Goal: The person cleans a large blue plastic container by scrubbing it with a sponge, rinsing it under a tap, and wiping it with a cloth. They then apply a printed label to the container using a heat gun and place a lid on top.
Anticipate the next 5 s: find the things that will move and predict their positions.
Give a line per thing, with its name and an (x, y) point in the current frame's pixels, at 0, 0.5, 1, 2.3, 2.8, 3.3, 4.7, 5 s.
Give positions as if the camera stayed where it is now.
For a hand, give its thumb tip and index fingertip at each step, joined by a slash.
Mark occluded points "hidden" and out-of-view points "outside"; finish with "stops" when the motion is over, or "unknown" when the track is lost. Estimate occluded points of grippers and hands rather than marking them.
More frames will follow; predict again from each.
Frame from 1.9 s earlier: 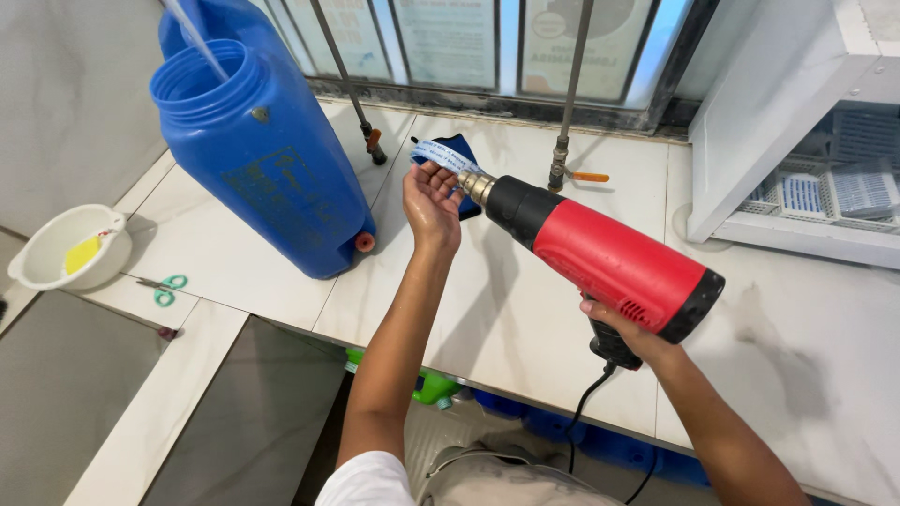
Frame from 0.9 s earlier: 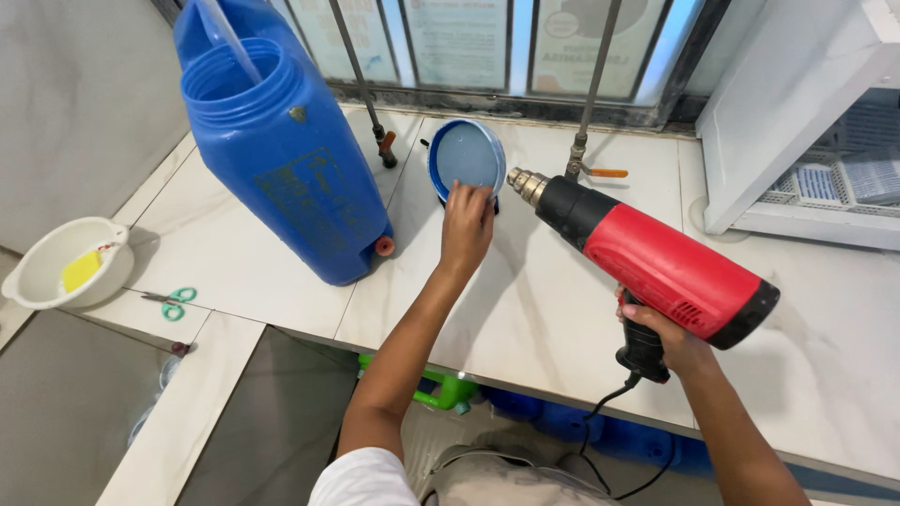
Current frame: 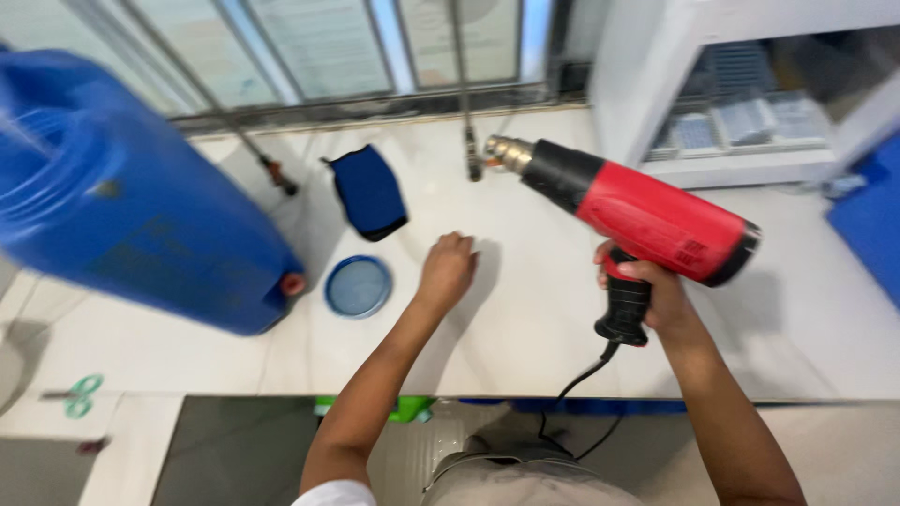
red and black heat gun: (640, 219) outside (832, 236) (429, 251) (433, 261) (443, 260) stops
small printed shrink seal: hidden (694, 129) (677, 164) (267, 310) (288, 302) (280, 291) (278, 292) (285, 283)
left hand: (475, 258)/(471, 248) (684, 146)/(680, 137) (639, 197)/(658, 164) (302, 310)/(290, 312) (313, 303)/(307, 304) (320, 297)/(306, 284) (316, 295)/(314, 288) (304, 283)/(303, 273)
right hand: (626, 270)/(607, 253) (871, 343)/(849, 311) (817, 285)/(777, 257) (436, 291)/(422, 274) (439, 300)/(430, 285) (449, 299)/(441, 287) (456, 294)/(443, 277) (453, 294)/(441, 279)

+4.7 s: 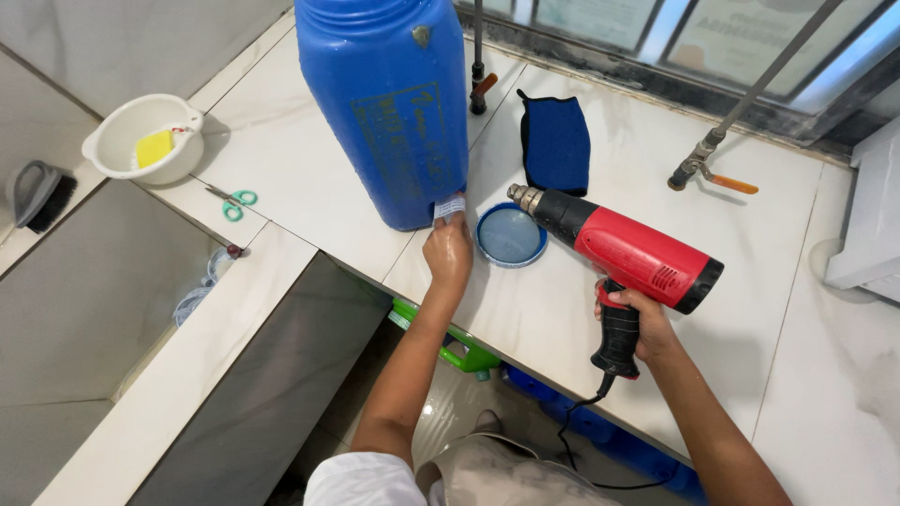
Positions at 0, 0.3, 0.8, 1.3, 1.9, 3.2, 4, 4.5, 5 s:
red and black heat gun: (623, 253) (620, 252) (619, 249) (582, 246) (567, 234) outside outside outside (851, 240)
small printed shrink seal: hidden hidden hidden hidden hidden hidden outside outside (585, 107)
left hand: (461, 224)/(461, 217) (455, 207)/(459, 198) (460, 220)/(461, 218) (447, 223)/(444, 215) (434, 207)/(445, 200) (813, 295)/(819, 290) outside outside (557, 115)/(546, 120)
right hand: (611, 296)/(600, 272) (609, 295)/(596, 272) (609, 290)/(592, 278) (571, 286)/(565, 281) (555, 272)/(550, 268) outside outside outside (823, 299)/(772, 251)

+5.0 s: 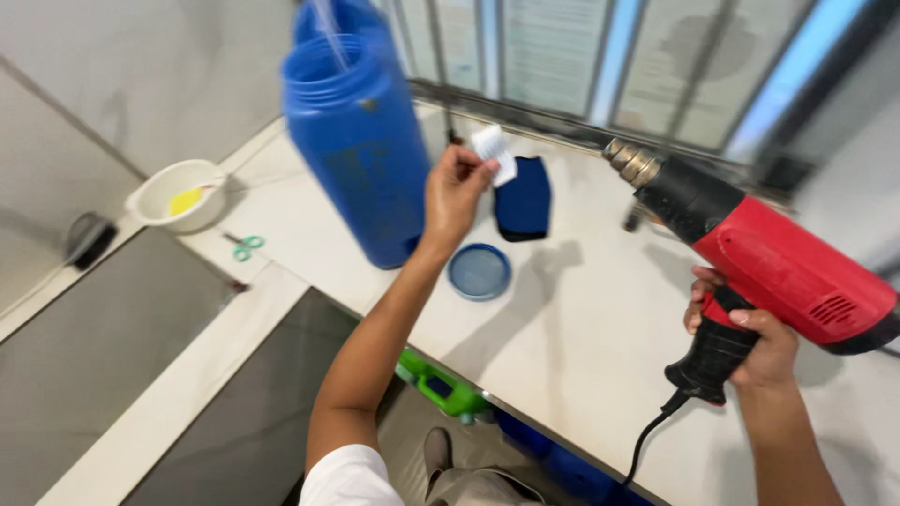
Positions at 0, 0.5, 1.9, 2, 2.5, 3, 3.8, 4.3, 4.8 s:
red and black heat gun: (759, 264) (559, 19) outside outside outside outside (602, 22) outside hidden
small printed shrink seal: (494, 153) (245, 11) outside outside outside outside outside outside hidden
left hand: (492, 165)/(486, 169) (272, 6)/(273, 9) (377, 16)/outside (377, 16)/outside (373, 10)/outside outside (293, 115)/(299, 94) (649, 214)/(659, 207) (549, 216)/(533, 205)
right hand: (742, 319)/(699, 278) (562, 90)/(547, 91) (496, 19)/(488, 29) (490, 18)/(485, 26) (482, 6)/(486, 16) outside/(473, 3) (595, 93)/(586, 73) outside (872, 184)/(896, 148)

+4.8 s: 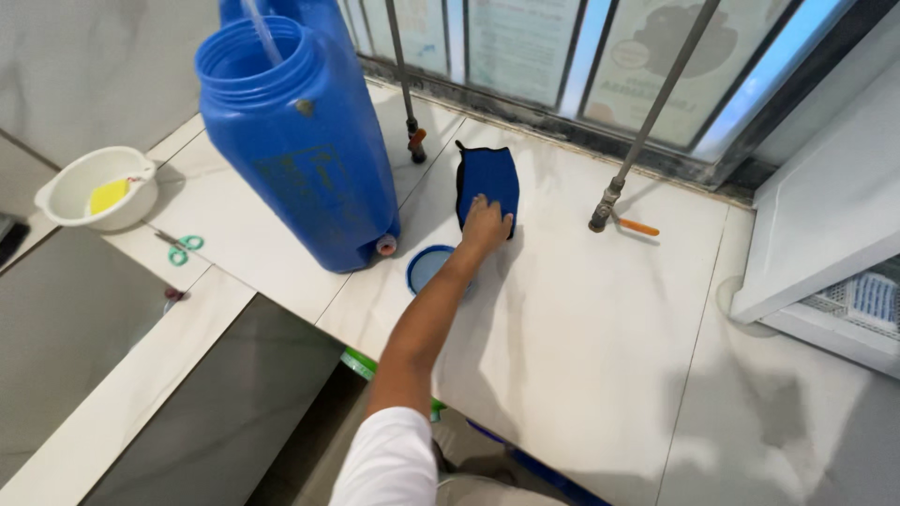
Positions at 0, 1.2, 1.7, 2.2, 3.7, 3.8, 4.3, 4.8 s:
dark blue cloth with black trim: (487, 187) (319, 283) (189, 275) (52, 310) (219, 272) (239, 284) (282, 67) (303, 157)
left hand: (514, 210)/(498, 198) (299, 274)/(308, 269) (198, 257)/(211, 251) (101, 316)/(116, 305) (231, 290)/(232, 275) (258, 317)/(266, 288) (184, 316)/(198, 295) (183, 308)/(196, 294)
right hand: (836, 199)/(862, 162) (335, 319)/(344, 287) (221, 252)/(223, 276) (44, 309)/(37, 291) (271, 261)/(259, 280) (299, 262)/(277, 272) (277, 94)/(265, 49) (323, 186)/(313, 158)

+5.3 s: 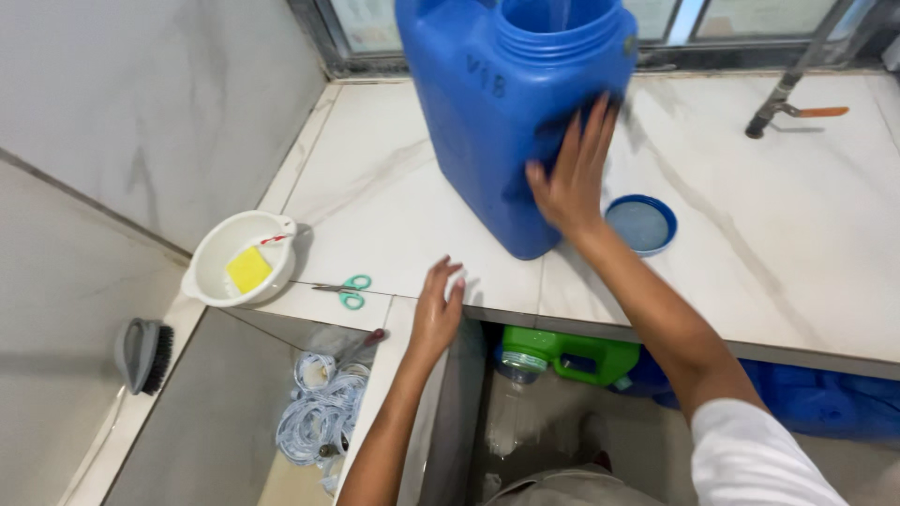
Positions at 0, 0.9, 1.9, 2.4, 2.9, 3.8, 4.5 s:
dark blue cloth with black trim: (574, 129) (560, 178) (548, 216) (541, 235) (474, 171) (465, 5) (437, 148)
left hand: (461, 279)/(459, 263) (461, 186)/(431, 156) (448, 214)/(424, 189) (470, 178)/(434, 153) (451, 233)/(446, 209) (501, 14)/outside (440, 141)/(425, 130)
right hand: (536, 169)/(579, 124) (562, 138)/(535, 149) (486, 128)/(466, 147) (554, 219)/(562, 209) (491, 222)/(495, 173) (634, 116)/(614, 93) (643, 124)/(618, 105)

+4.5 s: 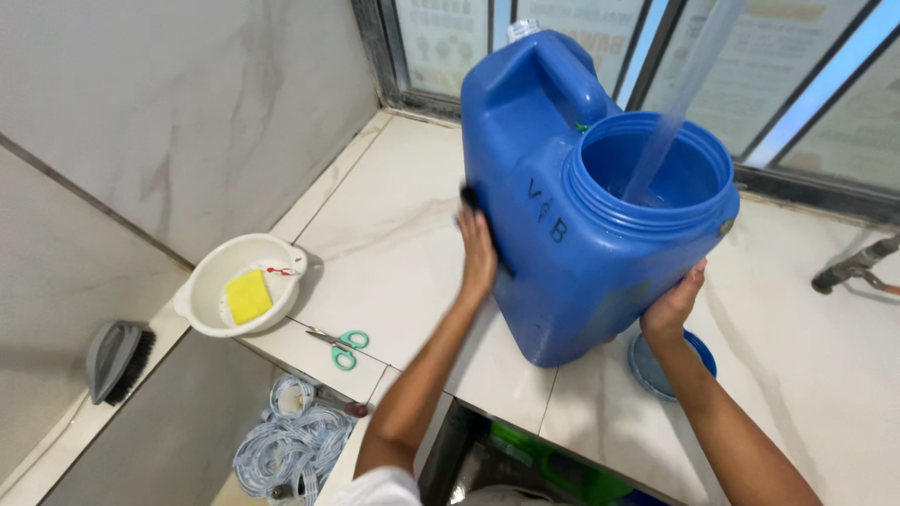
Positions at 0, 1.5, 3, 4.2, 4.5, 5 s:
round blue lid: (669, 365) (669, 365) (576, 444) outside (416, 458) (701, 388)
dark blue cloth with black trim: (475, 218) (548, 391) (632, 263) (420, 308) (364, 336) (364, 336)
left hand: (480, 215)/(468, 194) (530, 395)/(539, 370) (573, 499)/(502, 417) outside (441, 500)/(379, 426) (688, 381)/(680, 339)
right hand: (706, 263)/(680, 230) (575, 406)/(571, 357) (597, 242)/(605, 218) (366, 288)/(391, 263) (398, 343)/(386, 357) (707, 346)/(682, 331)

